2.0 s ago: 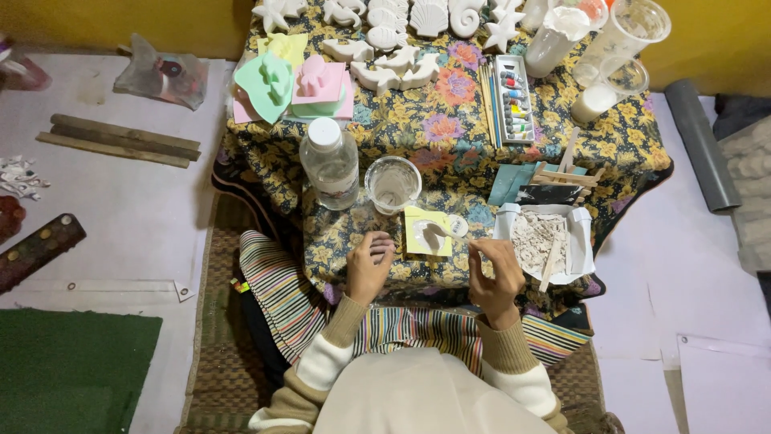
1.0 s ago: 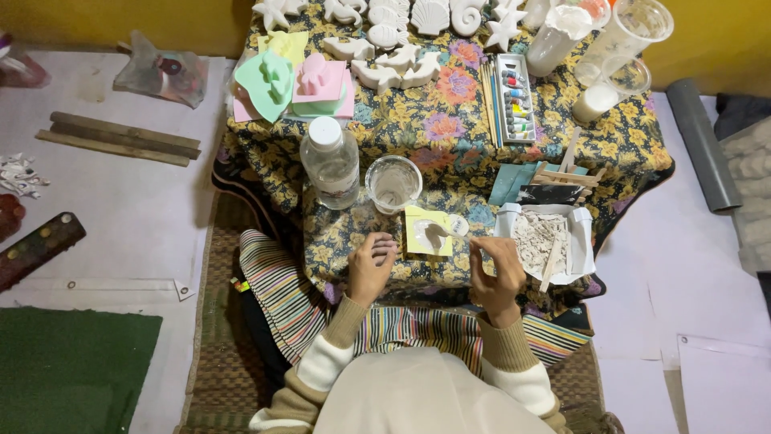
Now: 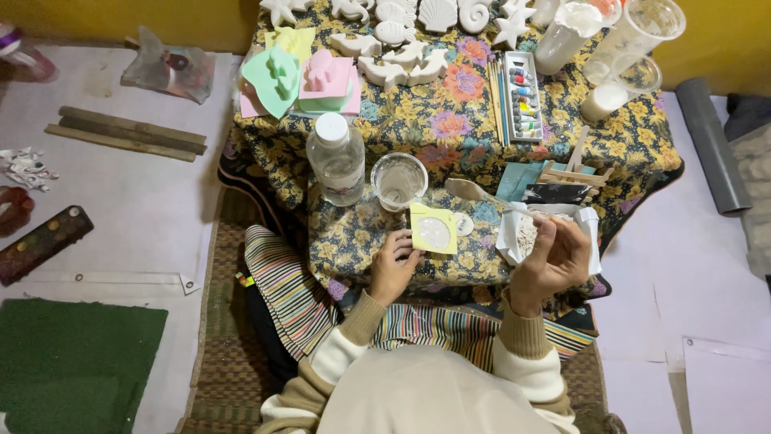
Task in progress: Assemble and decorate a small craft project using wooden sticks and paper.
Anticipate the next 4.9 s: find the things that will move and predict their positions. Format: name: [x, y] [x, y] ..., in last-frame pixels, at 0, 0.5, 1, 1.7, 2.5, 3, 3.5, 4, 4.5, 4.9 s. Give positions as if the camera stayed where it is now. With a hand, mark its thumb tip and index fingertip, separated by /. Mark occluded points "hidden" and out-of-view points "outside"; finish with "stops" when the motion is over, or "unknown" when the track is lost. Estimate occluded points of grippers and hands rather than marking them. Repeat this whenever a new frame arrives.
yellow silicone mold with plaster: [434, 229] [434, 229] [434, 229] [444, 233] [457, 254] [453, 249] [447, 249] stops
plaster-coated spoon: [488, 198] [396, 183] [402, 199] stops
left hand: [416, 254]/[408, 233] [413, 249]/[406, 231] [403, 214]/[382, 198] [416, 218]/[405, 205] [406, 244]/[406, 230] [403, 243]/[401, 229] [399, 245]/[398, 227] [395, 244]/[392, 227] [397, 243]/[393, 229] [401, 248]/[399, 232]
right hand: [546, 219]/[552, 219] [403, 198]/[393, 192] [467, 228]/[463, 220] [453, 254]/[460, 238] [464, 235]/[469, 220] [457, 235]/[460, 219] [460, 235]/[459, 224] [461, 233]/[461, 221] [461, 224]/[462, 212] [454, 231]/[454, 218]

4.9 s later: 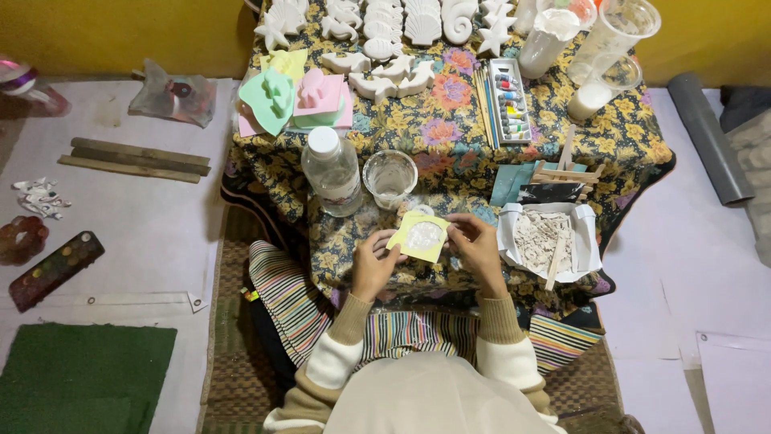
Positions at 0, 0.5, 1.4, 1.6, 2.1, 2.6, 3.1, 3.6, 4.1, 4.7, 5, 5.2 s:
right hand: [447, 228]/[446, 216] [445, 222]/[440, 214] [446, 224]/[446, 216] [449, 222]/[449, 213] [445, 225]/[445, 217] [451, 228]/[450, 218] [449, 232]/[451, 223] [445, 243]/[443, 236] [443, 249]/[441, 240] [441, 240]/[445, 226] stops

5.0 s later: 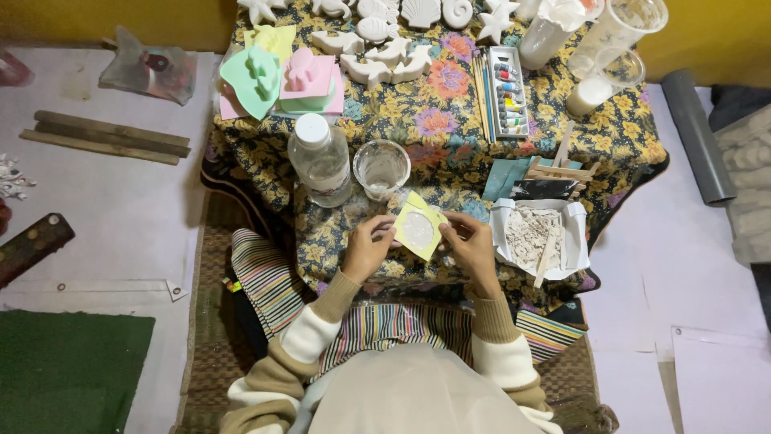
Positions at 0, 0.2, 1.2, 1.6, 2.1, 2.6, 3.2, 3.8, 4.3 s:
clear wrapper with round white label: [420, 205] [420, 205] [420, 205] [420, 205] [420, 205] [420, 205] [433, 218] [441, 227] [439, 222]

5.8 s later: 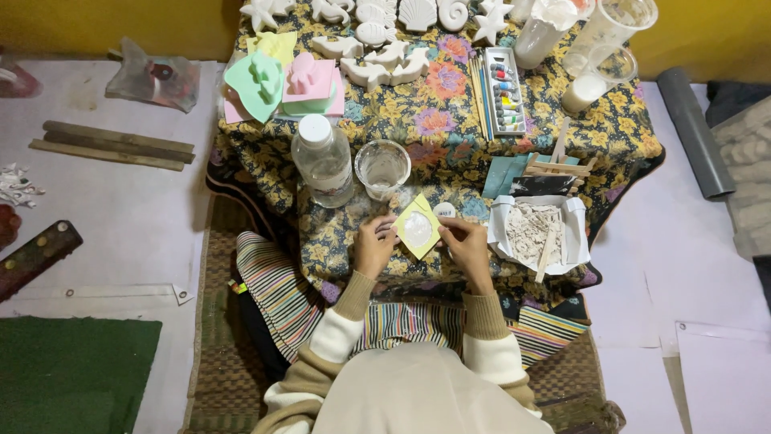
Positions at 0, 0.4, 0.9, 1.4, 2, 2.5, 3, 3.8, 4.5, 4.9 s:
clear wrapper with round white label: [445, 211] [445, 211] [445, 211] [447, 209] [428, 204] [426, 205] [457, 199] hidden hidden hidden
right hand: [439, 227]/[438, 217] [444, 226]/[444, 214] [445, 224]/[445, 211] [445, 230]/[455, 208] [446, 217]/[451, 201] [432, 216]/[427, 206] [442, 203]/[448, 190] [450, 233]/[453, 211] [461, 228]/[464, 211] [458, 226]/[465, 207]

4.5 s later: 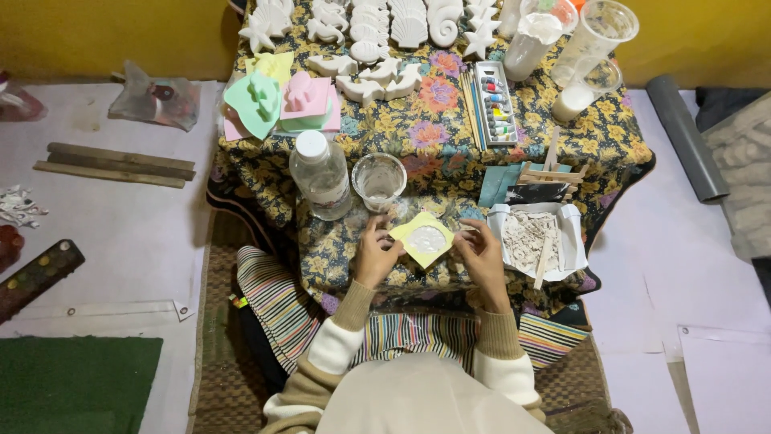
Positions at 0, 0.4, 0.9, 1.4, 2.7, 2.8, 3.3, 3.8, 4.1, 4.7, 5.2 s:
yellow silicone mold with plaster: [425, 239] [427, 238] [425, 240] [424, 236] [425, 239] [424, 239] [415, 222] stops
small wooden stick easel: [549, 175] [549, 175] [549, 175] [549, 175] [549, 175] [549, 175] [546, 169] [544, 168] [543, 169] [544, 179] [461, 220]
left hand: [396, 244]/[386, 221] [401, 243]/[398, 226] [404, 245]/[397, 231] [399, 247]/[394, 232] [399, 249]/[397, 236] [400, 247]/[399, 233] [390, 248]/[385, 229] [333, 247]/[336, 239] [350, 240]/[355, 236] [378, 240]/[381, 232] [384, 240]/[388, 235]
right hand: [459, 236]/[462, 219] [456, 234]/[462, 215] [455, 230]/[462, 212] [449, 232]/[454, 215] [451, 231]/[450, 220] [451, 231]/[451, 220] [539, 178]/[561, 153] [547, 172]/[558, 153] [558, 177]/[558, 172] [566, 197]/[568, 190] [475, 234]/[474, 228]

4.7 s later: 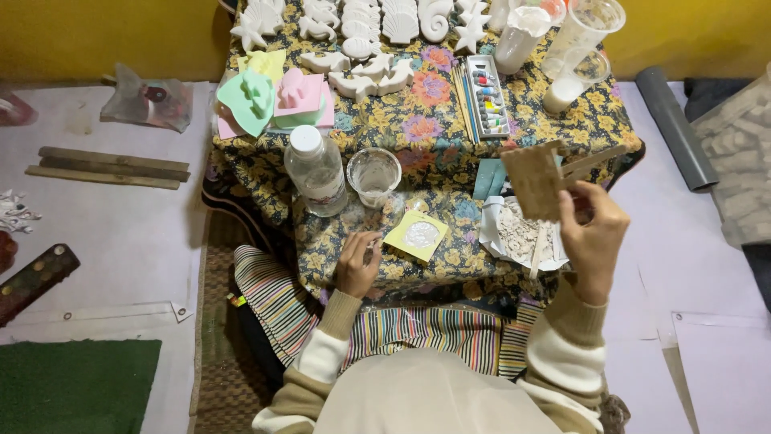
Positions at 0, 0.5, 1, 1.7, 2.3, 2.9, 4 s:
small wooden stick easel: [541, 178] [459, 220] [453, 227] [436, 247] [442, 239] [464, 225] [465, 221]
right hand: [563, 196]/[565, 188] [474, 235]/[473, 228] [476, 238]/[475, 227] [470, 270]/[453, 253] [476, 264]/[462, 241] [486, 255]/[474, 232] [479, 247]/[485, 246]

